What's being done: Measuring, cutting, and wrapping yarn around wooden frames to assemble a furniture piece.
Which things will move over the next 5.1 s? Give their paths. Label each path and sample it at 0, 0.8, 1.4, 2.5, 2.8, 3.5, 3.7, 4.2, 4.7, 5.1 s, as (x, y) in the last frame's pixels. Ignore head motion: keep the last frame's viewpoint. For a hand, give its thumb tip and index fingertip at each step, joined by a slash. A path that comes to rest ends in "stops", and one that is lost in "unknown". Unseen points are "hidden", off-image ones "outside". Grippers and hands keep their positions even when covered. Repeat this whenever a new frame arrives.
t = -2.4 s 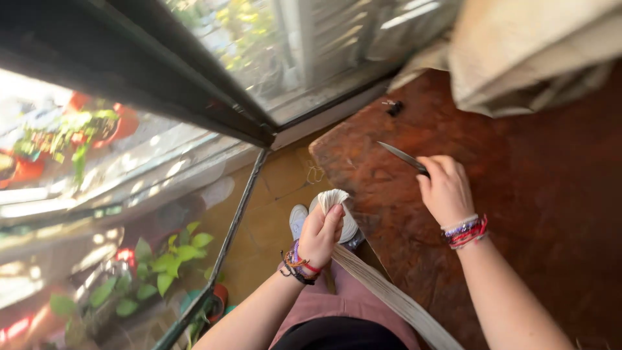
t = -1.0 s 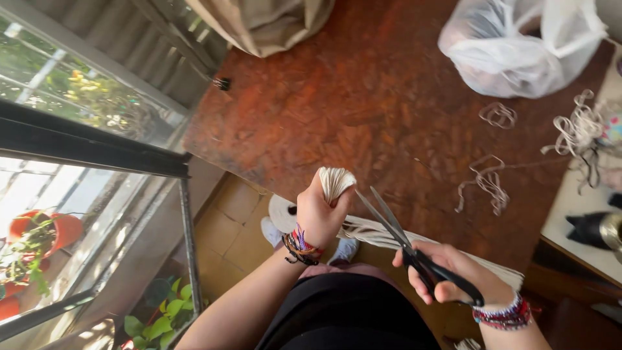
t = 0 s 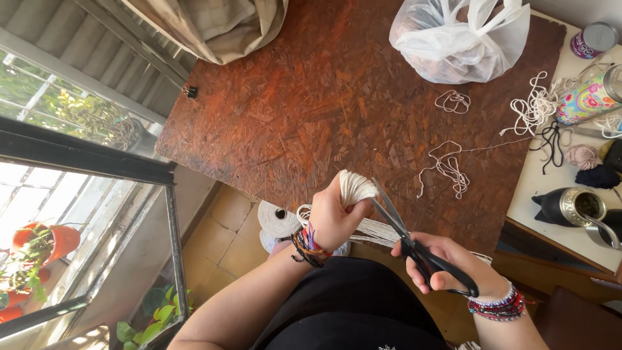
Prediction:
black-handled scissors: (411, 245) (370, 200) (360, 200) (390, 245) (384, 245) (355, 207) (362, 208) (380, 234) (384, 183) (370, 168)
bundle of cream yarn strands: (369, 228) (354, 200) (349, 198) (356, 221) (354, 223) (358, 212) (353, 211) (354, 219) (367, 218) (390, 218)
left hand: (366, 200)/(357, 194) (364, 205)/(352, 203) (351, 206)/(350, 195) (332, 199)/(338, 189) (337, 200)/(340, 191) (346, 211)/(345, 208) (345, 215)/(350, 192) (333, 201)/(334, 201) (344, 197)/(339, 197) (359, 210)/(356, 204)
right hand: (434, 282)/(393, 256) (400, 242)/(365, 237) (380, 235)/(365, 250) (403, 291)/(384, 265) (398, 284)/(376, 266) (375, 237)/(347, 243) (368, 237)/(356, 237) (374, 269)/(372, 242) (378, 212)/(389, 187) (376, 195)/(375, 175)

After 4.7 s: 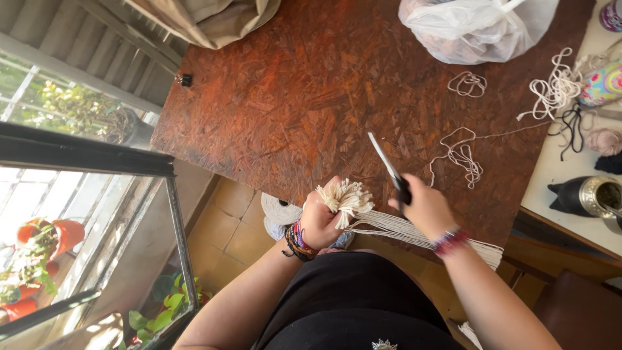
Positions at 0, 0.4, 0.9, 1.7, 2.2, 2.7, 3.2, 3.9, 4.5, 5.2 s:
black-handled scissors: (395, 177) (378, 159) (379, 163) (379, 163) (379, 163) (379, 163) (379, 163) (379, 163) hidden hidden
bundle of cream yarn strands: (379, 223) (403, 219) (443, 235) (443, 240) (440, 241) (463, 250) (513, 324) outside outside outside
left hand: (354, 200)/(349, 200) (370, 211)/(366, 205) (414, 234)/(434, 229) (428, 249)/(448, 243) (430, 257)/(447, 256) (430, 260)/(449, 248) (449, 289)/(450, 277) outside outside outside
right hand: (387, 206)/(399, 179) (384, 185)/(383, 165) (503, 253)/(508, 240) (481, 270)/(490, 257) (481, 262)/(484, 251) (506, 272)/(501, 278) outside outside outside outside

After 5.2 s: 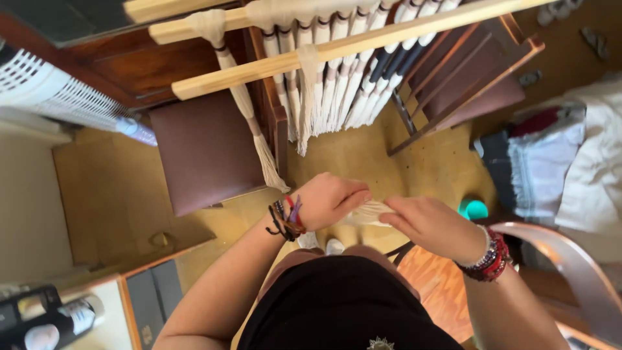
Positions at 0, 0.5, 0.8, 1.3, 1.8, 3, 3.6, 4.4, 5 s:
bundle of cream yarn strands: (372, 211) (384, 188) (414, 151) (448, 86) (439, 42) (428, 5) (385, 72) (315, 207) outside
left hand: (370, 197)/(366, 200) (386, 174)/(381, 182) (427, 167)/(435, 136) (345, 159)/(351, 152) (435, 81)/(423, 76) (340, 36)/(336, 50) (328, 151)/(326, 157) (311, 306)/(312, 306) outside
right hand: (383, 217)/(395, 220) (407, 193)/(421, 191) (421, 161)/(415, 152) (530, 32)/(522, 50) (454, 4)/(443, 26) outside (416, 10)/(424, 23) (310, 154)/(303, 160) outside

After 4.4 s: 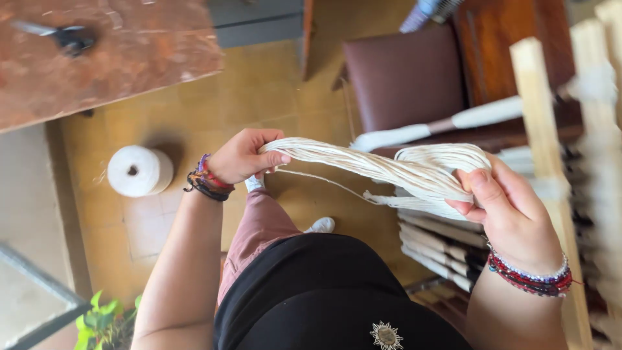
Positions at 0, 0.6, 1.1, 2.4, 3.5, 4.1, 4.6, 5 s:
bundle of cream yarn strands: (403, 173) (114, 56) outside outside outside outside outside outside
left hand: (290, 159)/(286, 161) (138, 140)/(139, 143) outside outside outside outside outside outside
right hand: (476, 172)/(459, 166) (143, 35)/(173, 66) outside/(3, 2) (46, 1)/(59, 8) outside (109, 59)/(93, 33) outside outside

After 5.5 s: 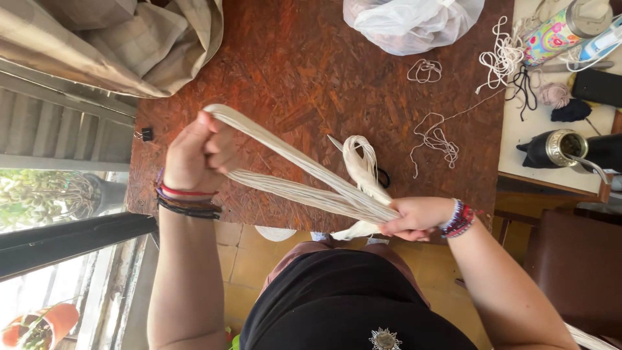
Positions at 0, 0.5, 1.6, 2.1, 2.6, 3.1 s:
bundle of cream yarn strands: (326, 185) (338, 186) (392, 207) (400, 196) (396, 188) (341, 181)
left hand: (203, 113)/(212, 132) (213, 136)/(214, 138) (366, 217)/(377, 198) (324, 186)/(322, 180) (297, 175)/(296, 169) (216, 157)/(216, 170)
right hand: (383, 232)/(396, 238) (382, 213)/(401, 224) (414, 236)/(457, 238) (450, 223)/(513, 227) (480, 214)/(525, 228) (437, 210)/(465, 223)

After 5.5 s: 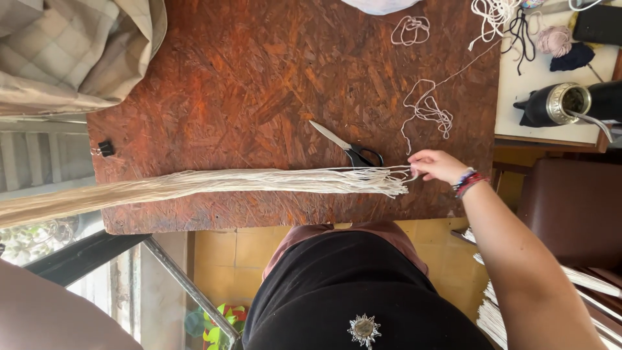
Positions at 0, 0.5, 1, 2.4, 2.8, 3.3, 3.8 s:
black-handled scissors: (349, 148) (349, 148) (343, 151) (450, 201) (451, 212) (402, 228) (379, 225)
bundle of cream yarn strands: (204, 182) (198, 181) (192, 181) (246, 176) (254, 177) (271, 185) (265, 187)
right hand: (412, 166)/(409, 160) (363, 161)/(366, 145) (358, 161)/(358, 154) (453, 219)/(447, 213) (437, 229)/(441, 223) (404, 243)/(391, 230) (385, 237)/(374, 226)

